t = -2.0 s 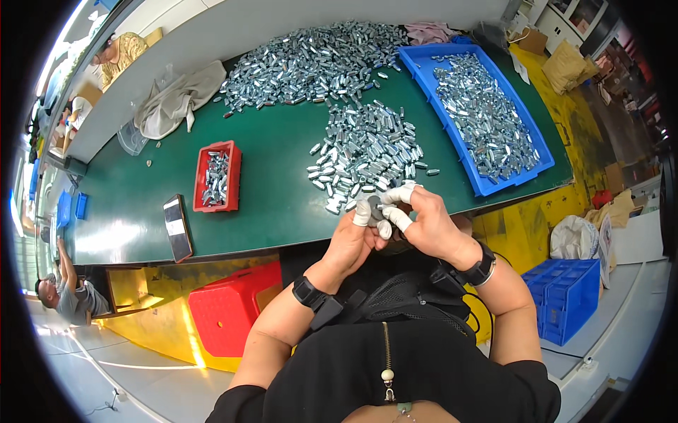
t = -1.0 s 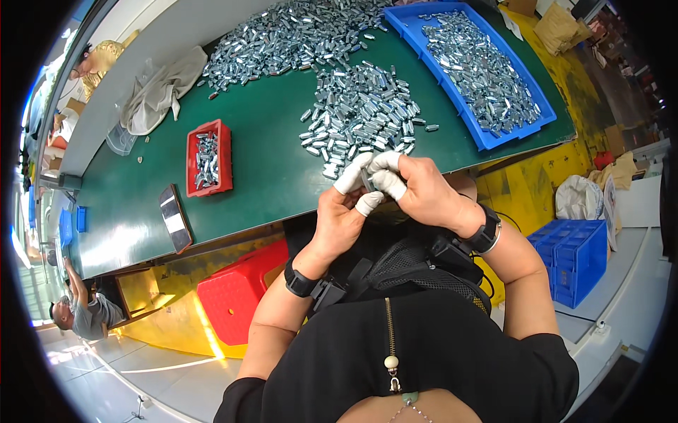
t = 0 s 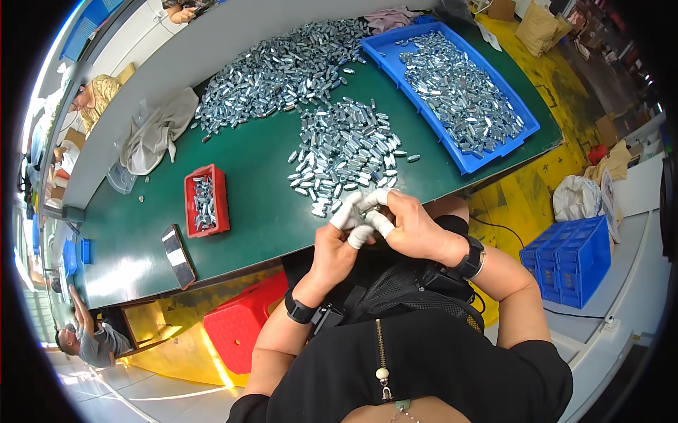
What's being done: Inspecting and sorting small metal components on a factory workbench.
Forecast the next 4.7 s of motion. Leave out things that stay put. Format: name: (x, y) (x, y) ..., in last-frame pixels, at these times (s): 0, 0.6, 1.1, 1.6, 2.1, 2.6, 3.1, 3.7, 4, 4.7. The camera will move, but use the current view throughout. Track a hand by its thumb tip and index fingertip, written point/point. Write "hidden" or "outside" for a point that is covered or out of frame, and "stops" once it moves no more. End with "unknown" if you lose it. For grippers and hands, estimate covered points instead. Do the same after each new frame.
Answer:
dark round ring gauge: (358, 217) (343, 215) (350, 221) (370, 220) (351, 222) (367, 210) (340, 209) (359, 211) (359, 214) (336, 205)
small silver metal pin: (364, 215) (347, 214) (356, 218) (355, 219) (354, 221) hidden hidden hidden hidden hidden
small silver metal pin: (413, 158) (413, 158) (413, 158) (413, 158) (413, 158) (413, 158) (400, 155) (364, 208) (365, 213) hidden
left hand: (370, 228)/(362, 195) (358, 231)/(349, 191) (364, 231)/(350, 191) (375, 231)/(364, 192) (365, 235)/(363, 202) (373, 218)/(368, 190) (345, 203)/(343, 187) (364, 218)/(366, 190) (373, 225)/(362, 187) (344, 207)/(336, 186)
right hand: (372, 212)/(370, 205) (361, 214)/(354, 208) (364, 214)/(360, 204) (373, 211)/(369, 209) (362, 219)/(357, 216) (374, 209)/(372, 208) (415, 161)/(409, 150) (376, 207)/(371, 196) (374, 208)/(372, 200) (418, 149)/(417, 137)

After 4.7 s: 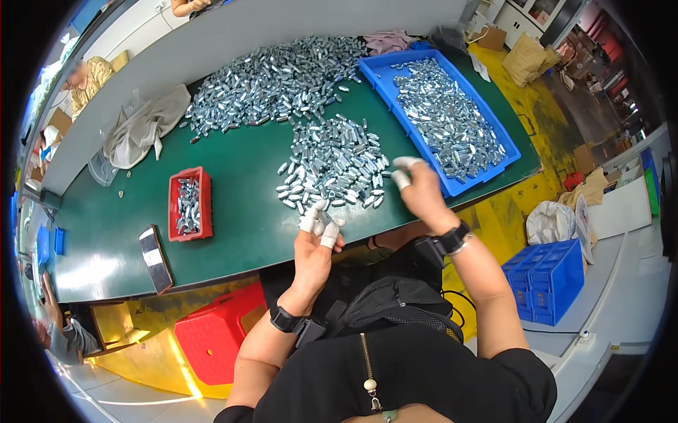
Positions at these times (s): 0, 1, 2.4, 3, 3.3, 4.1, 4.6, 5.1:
dark round ring gauge: (323, 220) (354, 233) (370, 228) (348, 201) (357, 205) (366, 223) (367, 227) (334, 217)
small silver metal pin: hidden (360, 231) (374, 226) (437, 135) hidden hidden hidden hidden
left hand: (332, 223)/(324, 202) (367, 242)/(362, 209) (376, 234)/(375, 202) (351, 203)/(346, 185) (362, 206)/(362, 194) (378, 235)/(370, 198) (376, 241)/(367, 204) (334, 213)/(344, 205)
right hand: (405, 171)/(404, 159) (368, 227)/(366, 221) (374, 220)/(371, 219) (453, 128)/(453, 121) (425, 143)/(425, 137) (377, 218)/(378, 213) (374, 221)/(377, 227) (435, 143)/(437, 136)

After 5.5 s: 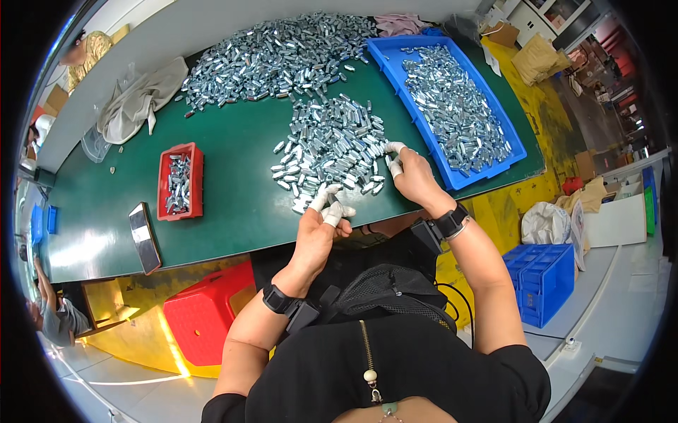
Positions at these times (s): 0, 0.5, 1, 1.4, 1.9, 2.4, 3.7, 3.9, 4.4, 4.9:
dark round ring gauge: (332, 203) (349, 210) (355, 211) (342, 217) (349, 208) (323, 204) (349, 208) (344, 210) (353, 207) (336, 208)
small silver metal pin: (386, 154) (353, 201) (361, 211) (358, 209) (354, 207) hidden hidden hidden hidden hidden
left hand: (339, 204)/(339, 190) (344, 200)/(362, 203) (357, 213)/(370, 200) (336, 214)/(357, 207) (352, 216)/(352, 188) (321, 198)/(332, 191) (343, 207)/(364, 202) (341, 210)/(362, 202) (354, 213)/(356, 190) (338, 205)/(342, 193)
right hand: (391, 165)/(388, 154) (365, 206)/(362, 189) (376, 216)/(370, 204) (362, 218)/(355, 210) (356, 215)/(354, 205) (432, 126)/(432, 117) (368, 210)/(364, 200) (362, 214)/(359, 205) (360, 210)/(359, 204) (405, 138)/(409, 120)

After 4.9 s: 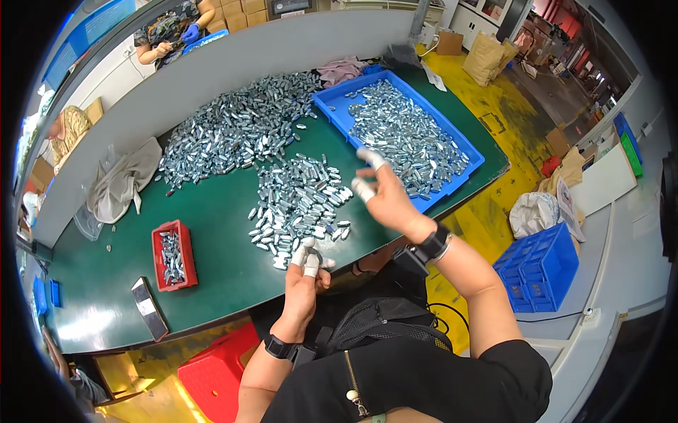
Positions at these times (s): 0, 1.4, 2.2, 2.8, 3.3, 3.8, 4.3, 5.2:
dark round ring gauge: (314, 257) (321, 254) (322, 259) (319, 254) (317, 258) (327, 262) (236, 258) (251, 269)
small silver metal pin: hidden (327, 244) (327, 255) (323, 251) (322, 255) (331, 259) hidden hidden
left hand: (313, 254)/(317, 242) (313, 249)/(332, 243) (335, 270)/(323, 239) (331, 265)/(321, 236) (331, 268)/(317, 235) (334, 269)/(322, 237) (247, 253)/(234, 239) (260, 269)/(240, 256)
right hand: (359, 182)/(360, 164) (335, 250)/(329, 232) (333, 255)/(338, 253) (329, 250)/(329, 247) (326, 251)/(326, 248) (331, 252)/(331, 254) (383, 132)/(383, 122) (281, 133)/(283, 128)

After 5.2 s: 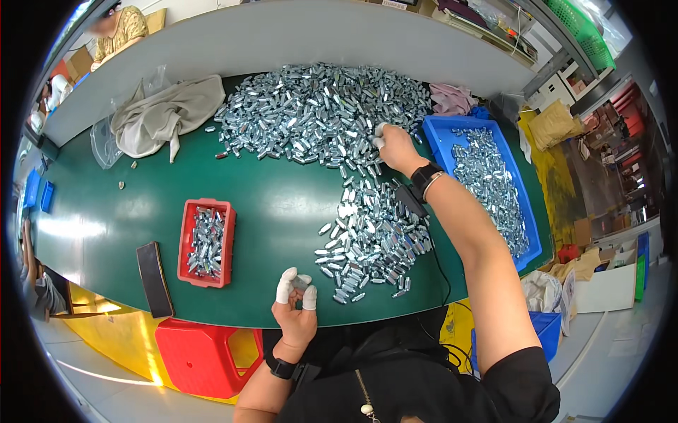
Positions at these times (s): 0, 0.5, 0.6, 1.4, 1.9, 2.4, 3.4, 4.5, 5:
dark round ring gauge: (300, 286) (303, 280) (333, 283) (391, 305) (395, 310) (399, 308) (387, 302) (392, 309) (391, 312)
small bunch of silver metal pins: (378, 142) (408, 246) (406, 265) (399, 304) (401, 309) (408, 308) (412, 292) (400, 311) (398, 315)
left hand: (310, 288)/(293, 269) (317, 283)/(303, 260) (342, 287)/(336, 262) (401, 320)/(402, 290) (402, 321)/(403, 287) (407, 315)/(413, 298) (394, 305)/(396, 287) (400, 321)/(401, 290) (398, 326)/(396, 290)
right hand: (375, 140)/(379, 135) (416, 239)/(405, 226) (416, 258)/(404, 246) (407, 307)/(406, 300) (406, 308)/(406, 304) (413, 313)/(416, 311) (416, 295)/(410, 283) (407, 315)/(404, 307) (406, 315)/(404, 307)

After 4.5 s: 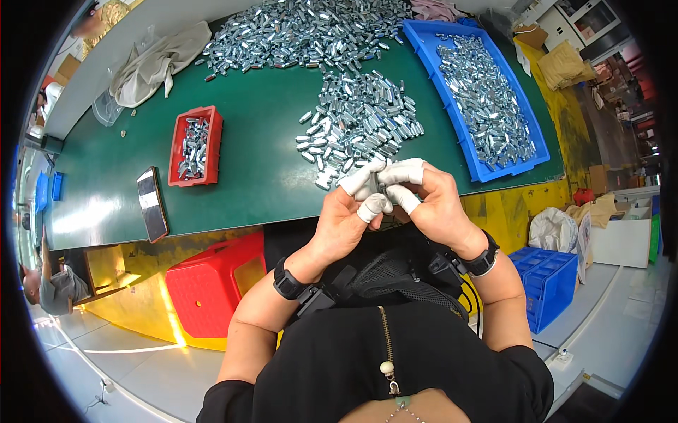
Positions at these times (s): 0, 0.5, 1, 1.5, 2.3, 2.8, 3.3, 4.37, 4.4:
small bunch of silver metal pins: (382, 185) (379, 188) (378, 192) (374, 187) (374, 189) (377, 192) (372, 192) stops
left hand: (383, 196)/(383, 165) (382, 203)/(377, 163) (381, 209)/(378, 169) (379, 206)/(375, 163) (379, 208)/(375, 166) (380, 210)/(379, 170) (377, 211)/(376, 175) stops
right hand: (391, 191)/(386, 180) (388, 187)/(385, 178) (382, 188)/(385, 190) (381, 184)/(382, 179) (384, 192)/(379, 178) (382, 190)/(377, 182) (379, 189)/(373, 182) (375, 187)/(369, 184) (375, 187)/(368, 184)

